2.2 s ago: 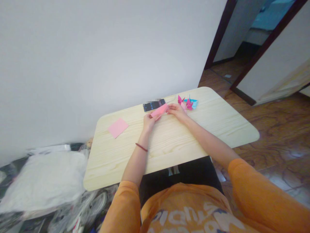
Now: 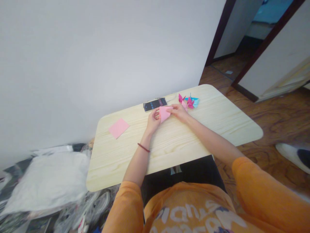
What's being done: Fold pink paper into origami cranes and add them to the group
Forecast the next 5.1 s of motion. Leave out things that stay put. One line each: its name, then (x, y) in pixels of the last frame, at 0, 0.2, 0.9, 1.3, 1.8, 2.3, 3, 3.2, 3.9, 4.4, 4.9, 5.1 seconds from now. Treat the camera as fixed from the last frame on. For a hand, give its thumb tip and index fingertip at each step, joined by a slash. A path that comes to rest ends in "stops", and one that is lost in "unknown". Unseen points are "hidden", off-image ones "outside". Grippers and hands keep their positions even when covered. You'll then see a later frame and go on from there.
left hand: (167, 117)/(162, 109) (161, 110)/(162, 110) stops

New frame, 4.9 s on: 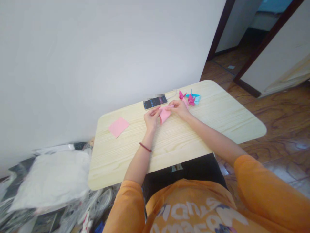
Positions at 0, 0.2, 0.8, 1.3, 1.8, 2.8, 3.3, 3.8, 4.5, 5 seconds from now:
pink origami paper sheet: (165, 114) (164, 114) (164, 114) (163, 109) (162, 107) (164, 111) (163, 111) (161, 111) (162, 110) (160, 108)
left hand: (162, 109)/(160, 107) (162, 109)/(160, 107) (162, 109)/(160, 108) (159, 106)/(153, 102) (157, 103)/(150, 101) (161, 107)/(155, 104) (161, 108)/(154, 104) (157, 107)/(150, 104) (157, 106)/(152, 105) (154, 108)/(149, 106)
right hand: (165, 109)/(168, 108) (165, 109)/(168, 108) (165, 109)/(168, 107) (164, 112)/(165, 104) (165, 107)/(166, 103) (167, 104)/(172, 105) (169, 102)/(173, 103) (169, 100)/(169, 103) (163, 104)/(167, 112) (159, 109)/(164, 116)

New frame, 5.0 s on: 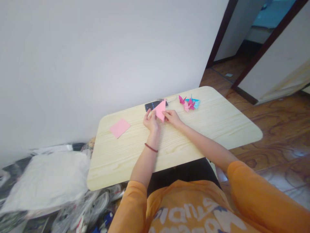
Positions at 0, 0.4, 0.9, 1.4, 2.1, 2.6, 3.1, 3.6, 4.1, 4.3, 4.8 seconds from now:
pink origami paper sheet: (161, 111) (160, 110) (156, 108) (156, 108) (160, 115) (151, 113) (161, 116) (161, 117) (162, 119) (162, 117) (164, 111)
left hand: (155, 110)/(150, 109) (155, 111)/(149, 110) (151, 111)/(145, 110) (152, 110)/(145, 110) (164, 113)/(159, 109) (151, 109)/(148, 108) (160, 113)/(159, 111) (158, 112)/(156, 110) (159, 116)/(158, 114) (154, 117)/(154, 114) (154, 112)/(151, 106)
right hand: (160, 112)/(164, 119) (160, 113)/(163, 118) (158, 114)/(162, 121) (161, 113)/(162, 120) (164, 114)/(166, 118) (166, 112)/(167, 116) (166, 109)/(168, 110) (166, 112)/(166, 112) (166, 112)/(165, 113) (168, 111)/(167, 111) (169, 109)/(170, 109)

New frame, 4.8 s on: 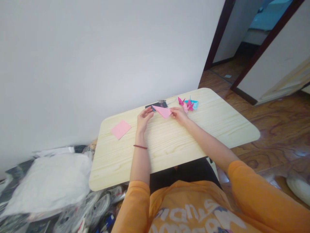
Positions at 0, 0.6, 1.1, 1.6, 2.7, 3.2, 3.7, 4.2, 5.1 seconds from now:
pink origami paper sheet: (164, 112) (162, 115) (157, 116) (160, 119) (162, 119) (161, 115) (164, 117) (163, 118) (163, 113)
left hand: (154, 113)/(151, 108) (159, 115)/(156, 110) (156, 113)/(151, 110) (158, 117)/(153, 110) (162, 119)/(160, 111) (161, 121)/(161, 110) (162, 112)/(158, 106) (162, 114)/(158, 109) (159, 111)/(155, 110)
right hand: (169, 110)/(170, 110) (167, 112)/(168, 113) (167, 117)/(162, 105) (167, 121)/(162, 120) (165, 121)/(163, 119) (164, 119)/(165, 117) (164, 116)/(168, 117) (164, 117)/(169, 117) (164, 117)/(166, 109)

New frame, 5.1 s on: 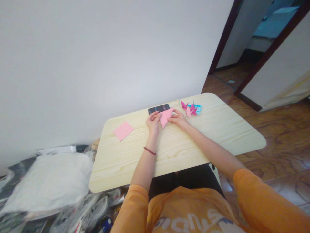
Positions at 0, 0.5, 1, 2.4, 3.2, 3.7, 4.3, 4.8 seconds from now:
left hand: (162, 114)/(158, 113) (159, 114)/(155, 114) (160, 114)/(155, 114) (166, 117)/(160, 116) (161, 117)/(155, 116) (158, 116)/(152, 116) (156, 116)/(149, 116) (163, 115)/(155, 112)
right hand: (167, 120)/(169, 113) (167, 118)/(168, 113) (167, 117)/(169, 118) (174, 109)/(177, 110) (166, 113)/(169, 120) (162, 116)/(167, 125) (166, 115)/(170, 121) (165, 117)/(170, 121)

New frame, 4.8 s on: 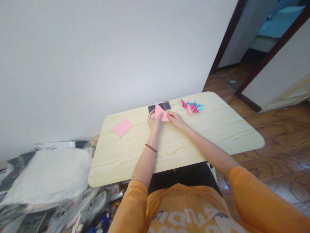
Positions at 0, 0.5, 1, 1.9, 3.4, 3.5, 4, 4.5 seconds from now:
pink origami paper sheet: (160, 113) (143, 113) (163, 115) (154, 114) (164, 116) (164, 117) (163, 116) (165, 111)
left hand: (163, 112)/(154, 110) (145, 111)/(140, 112) (165, 115)/(162, 113) (155, 111)/(152, 113) (161, 114)/(160, 112) (162, 115)/(161, 112) (163, 116)/(158, 112) (157, 114)/(154, 106)
right hand: (164, 115)/(169, 119) (167, 115)/(171, 119) (166, 115)/(168, 117) (167, 117)/(167, 114) (169, 112)/(168, 114) (169, 112)/(168, 114) (171, 115)/(170, 113) (170, 115)/(167, 114)

